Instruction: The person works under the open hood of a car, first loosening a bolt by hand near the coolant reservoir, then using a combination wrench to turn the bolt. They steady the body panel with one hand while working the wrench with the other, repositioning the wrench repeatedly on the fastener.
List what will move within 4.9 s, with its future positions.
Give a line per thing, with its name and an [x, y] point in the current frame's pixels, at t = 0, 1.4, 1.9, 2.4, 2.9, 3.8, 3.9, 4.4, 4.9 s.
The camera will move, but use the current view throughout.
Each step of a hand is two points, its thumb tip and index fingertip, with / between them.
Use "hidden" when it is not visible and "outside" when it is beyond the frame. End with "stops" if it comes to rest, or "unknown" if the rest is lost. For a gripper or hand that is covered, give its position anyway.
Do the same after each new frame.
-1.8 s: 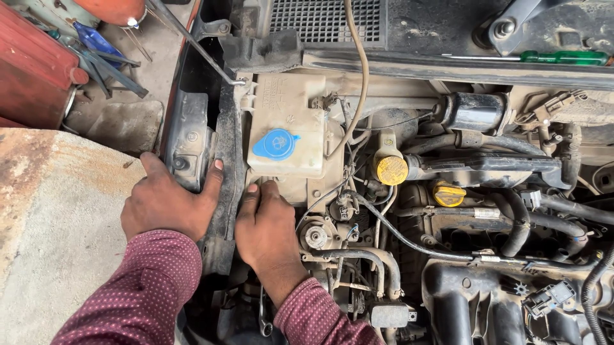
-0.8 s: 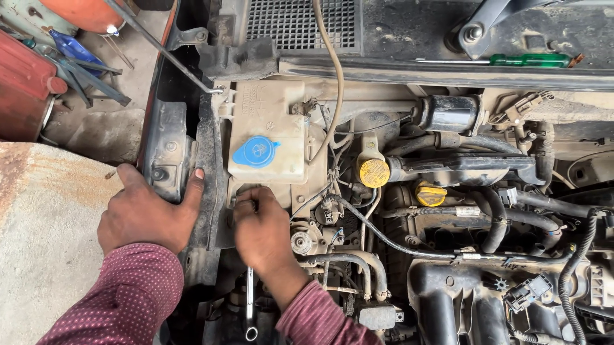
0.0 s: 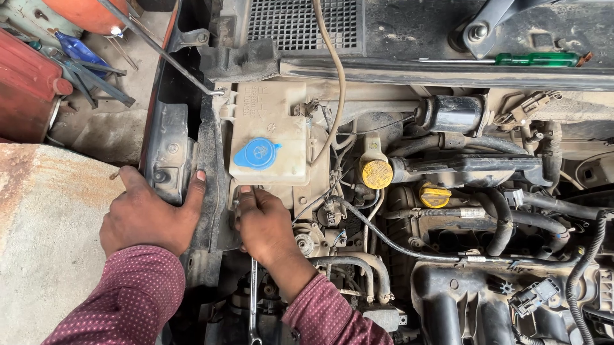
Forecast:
right hand: [242, 190]/[236, 213] [242, 199]/[235, 209] [238, 201]/[236, 208] [240, 196]/[238, 207] [239, 202]/[241, 207] [241, 201]/[245, 204] [241, 200]/[243, 206] [242, 199]/[245, 203] [239, 195]/[241, 201]

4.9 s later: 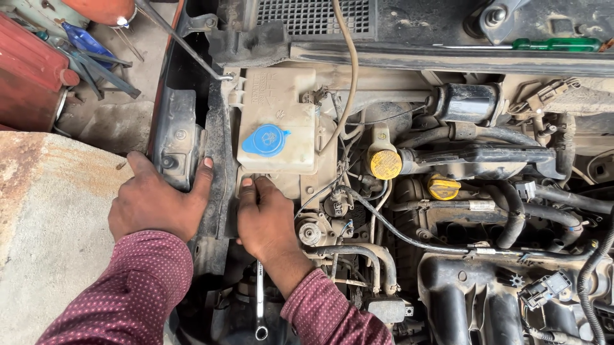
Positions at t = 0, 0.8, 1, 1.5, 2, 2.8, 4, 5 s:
silver ring wrench: [260, 274] [260, 273] [259, 273] [259, 270] [259, 274] [258, 290] [229, 260] [245, 259]
right hand: [244, 181]/[245, 188] [244, 187]/[246, 191] [244, 183]/[242, 194] [245, 181]/[245, 187] [243, 195]/[241, 199] [253, 274]/[244, 245] [231, 212]/[231, 233] [242, 214]/[251, 201]

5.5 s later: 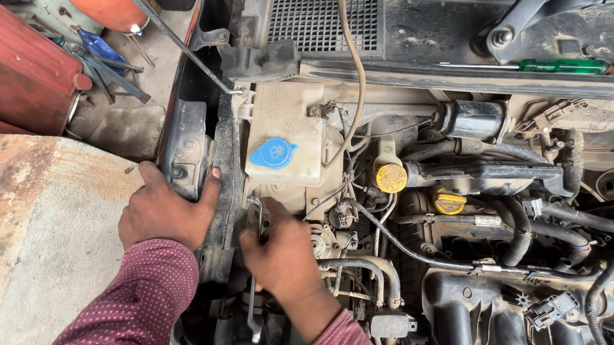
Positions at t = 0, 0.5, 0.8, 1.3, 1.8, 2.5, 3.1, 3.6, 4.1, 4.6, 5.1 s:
silver ring wrench: [254, 268] [252, 265] [272, 251] [252, 269] [252, 270] [258, 268] [257, 270] [260, 268] [260, 267] [281, 256] [259, 268]
right hand: [247, 233]/[262, 196] [246, 224]/[255, 205] [263, 208]/[261, 208] [246, 234]/[264, 198] [251, 223]/[265, 205] [251, 223]/[262, 197] [251, 234]/[270, 208] [252, 234]/[266, 201] [254, 225]/[262, 201] [269, 210]/[269, 203] [253, 234]/[266, 204]

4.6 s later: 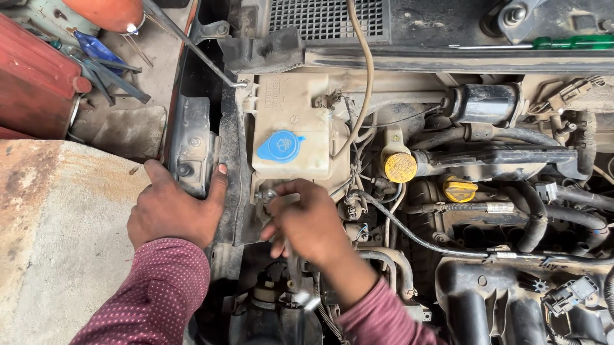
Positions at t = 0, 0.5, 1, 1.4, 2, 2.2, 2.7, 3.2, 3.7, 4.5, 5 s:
silver ring wrench: [288, 249] [266, 262] [270, 254] [265, 262] [264, 264] [262, 264] [260, 261] [268, 263] [263, 266] [280, 247] [269, 279]
left hand: [224, 174]/[166, 184] [222, 175]/[163, 184] [221, 175]/[164, 183] [222, 174]/[162, 183] [222, 174]/[161, 185] [221, 174]/[161, 184] [222, 174]/[164, 184] [226, 176]/[164, 184] [218, 162]/[145, 176] [226, 166]/[157, 185] [254, 205]/[154, 165]
right hand: [274, 203]/[273, 196] [258, 228]/[270, 198] [263, 209]/[271, 199] [258, 227]/[273, 194] [257, 220]/[267, 199] [257, 233]/[272, 200] [256, 206]/[263, 198] [256, 214]/[269, 199] [255, 223]/[271, 198] [269, 196]/[262, 197] [257, 229]/[266, 208]

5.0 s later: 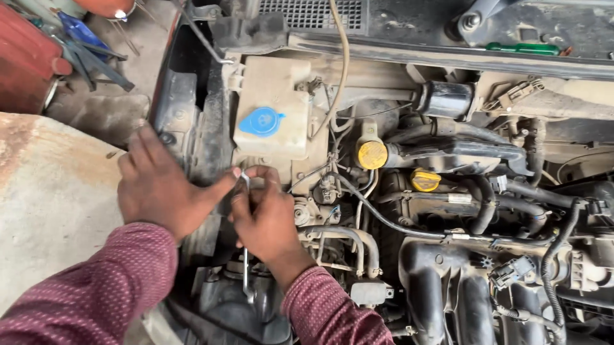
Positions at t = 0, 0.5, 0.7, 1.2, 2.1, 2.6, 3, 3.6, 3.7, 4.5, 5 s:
silver ring wrench: [247, 240] [248, 234] [244, 232] [251, 218] [258, 220] [251, 224] [270, 213] stops
left hand: [236, 172]/[139, 127] [234, 168]/[197, 116] [230, 174]/[209, 120] [231, 174]/[208, 116] [228, 155]/[209, 117] [226, 151]/[210, 115] [230, 170]/[208, 122] [234, 170]/[235, 164] [233, 173]/[235, 160] stops
right hand: [237, 192]/[246, 175] [241, 191]/[252, 172] [238, 190]/[244, 168] [239, 185]/[239, 168] [252, 180]/[258, 179] [236, 190]/[243, 165] [259, 163]/[261, 160] [256, 160]/[265, 166] [258, 160]/[264, 168] stops

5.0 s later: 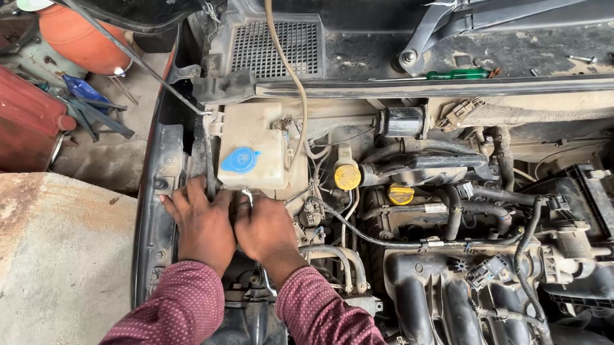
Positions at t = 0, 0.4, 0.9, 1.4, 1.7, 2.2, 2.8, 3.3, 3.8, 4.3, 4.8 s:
left hand: [223, 209]/[225, 197] [222, 212]/[224, 194] [225, 208]/[227, 198] [225, 208]/[225, 193] [228, 209]/[228, 200] [231, 210]/[230, 205] outside unknown

